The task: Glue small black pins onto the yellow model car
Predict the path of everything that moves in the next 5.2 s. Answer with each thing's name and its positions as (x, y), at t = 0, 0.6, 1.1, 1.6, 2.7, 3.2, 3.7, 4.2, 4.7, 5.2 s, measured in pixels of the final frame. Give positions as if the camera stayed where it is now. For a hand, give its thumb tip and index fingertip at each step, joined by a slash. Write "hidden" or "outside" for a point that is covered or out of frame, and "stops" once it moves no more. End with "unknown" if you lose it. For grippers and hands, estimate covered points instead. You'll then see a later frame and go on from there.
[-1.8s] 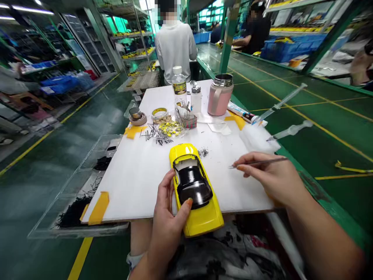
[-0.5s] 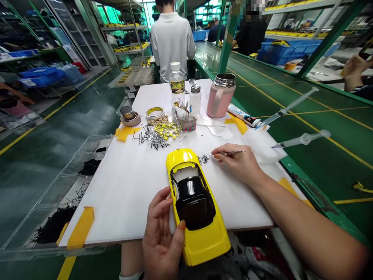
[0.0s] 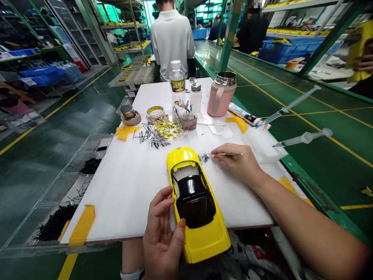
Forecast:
metal tweezers: (226, 154) (245, 186) (249, 231) (245, 231) (246, 221) (247, 218) (245, 214) (248, 212) (247, 210) (249, 207)
left hand: (180, 219)/(174, 203) (181, 219)/(174, 203) (180, 218)/(171, 200) (181, 218)/(172, 201) (180, 217)/(176, 208) (181, 215)/(176, 208) (178, 216)/(175, 208) (179, 218)/(174, 210) stops
right hand: (217, 154)/(211, 156) (234, 178)/(217, 175) (236, 215)/(219, 205) (235, 218)/(216, 208) (234, 210)/(221, 205) (236, 212)/(222, 204) (234, 208)/(220, 202) (236, 204)/(223, 200) (232, 203)/(222, 200) (231, 199)/(224, 197)

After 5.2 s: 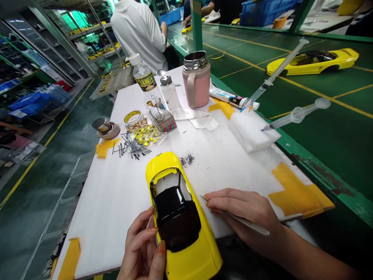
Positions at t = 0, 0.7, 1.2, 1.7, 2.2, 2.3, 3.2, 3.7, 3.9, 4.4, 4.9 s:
metal tweezers: (236, 217) (234, 219) (234, 218) (235, 197) (197, 166) (196, 167) (194, 166) (198, 165) stops
right hand: (217, 208)/(206, 210) (216, 209)/(204, 212) (217, 210)/(206, 213) (215, 197)/(208, 199) (193, 180)/(193, 178) (192, 181)/(192, 179) (188, 182)/(190, 179) (191, 183)/(192, 178) stops

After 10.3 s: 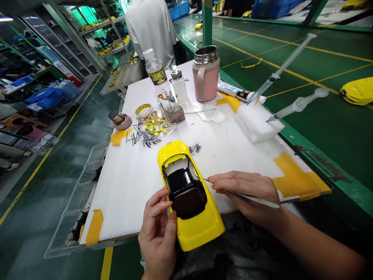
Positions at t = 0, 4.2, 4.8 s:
metal tweezers: (242, 195) hidden (307, 110)
syringe with purple needle: (297, 105) (297, 105) (312, 87)

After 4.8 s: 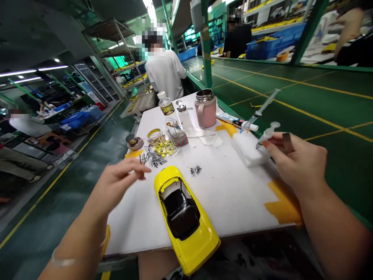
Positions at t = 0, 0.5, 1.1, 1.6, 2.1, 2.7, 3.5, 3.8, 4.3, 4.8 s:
metal tweezers: (287, 142) (348, 155) (296, 158) (243, 214) (217, 222) (214, 221) (239, 200) (236, 199) (232, 201) (240, 169)
syringe with purple needle: (268, 135) (327, 140) (265, 160) (231, 223) (210, 229) (208, 230) (227, 213) (227, 213) (223, 213) (225, 183)
thin black pin: hidden hidden hidden (150, 184) (146, 186) stops
left hand: (144, 169)/(150, 171) (181, 230)/(193, 206) (183, 226)/(195, 207) (158, 197)/(162, 184) (151, 190)/(146, 189) (150, 191)/(147, 187) stops
right hand: (267, 142)/(265, 138) (307, 135)/(306, 134) (256, 168)/(257, 159) (233, 203)/(228, 239) (201, 216)/(201, 240) (198, 216)/(201, 240) (226, 197)/(229, 218) (222, 196)/(227, 217) (214, 197)/(220, 221) (225, 167)/(226, 188)

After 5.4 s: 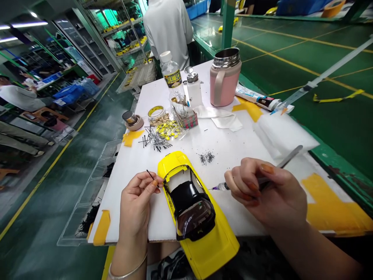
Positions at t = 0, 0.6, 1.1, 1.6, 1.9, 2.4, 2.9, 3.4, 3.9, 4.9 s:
metal tweezers: (281, 165) (278, 164) hidden hidden hidden (258, 267) (252, 253) (238, 245) (233, 234) (244, 250)
syringe with purple needle: (242, 184) (243, 184) (274, 164) (319, 135) stops
thin black pin: (151, 175) (151, 175) (144, 176) (160, 198) (173, 215) (201, 254) (199, 228) (199, 227) (199, 229) (202, 230)
left hand: (159, 180)/(154, 175) (158, 180)/(154, 175) (153, 182)/(148, 177) (151, 219)/(146, 215) outside (174, 261)/(164, 246) (166, 232)/(154, 211) (175, 234)/(158, 207) (186, 232)/(164, 199) (187, 231)/(167, 198)

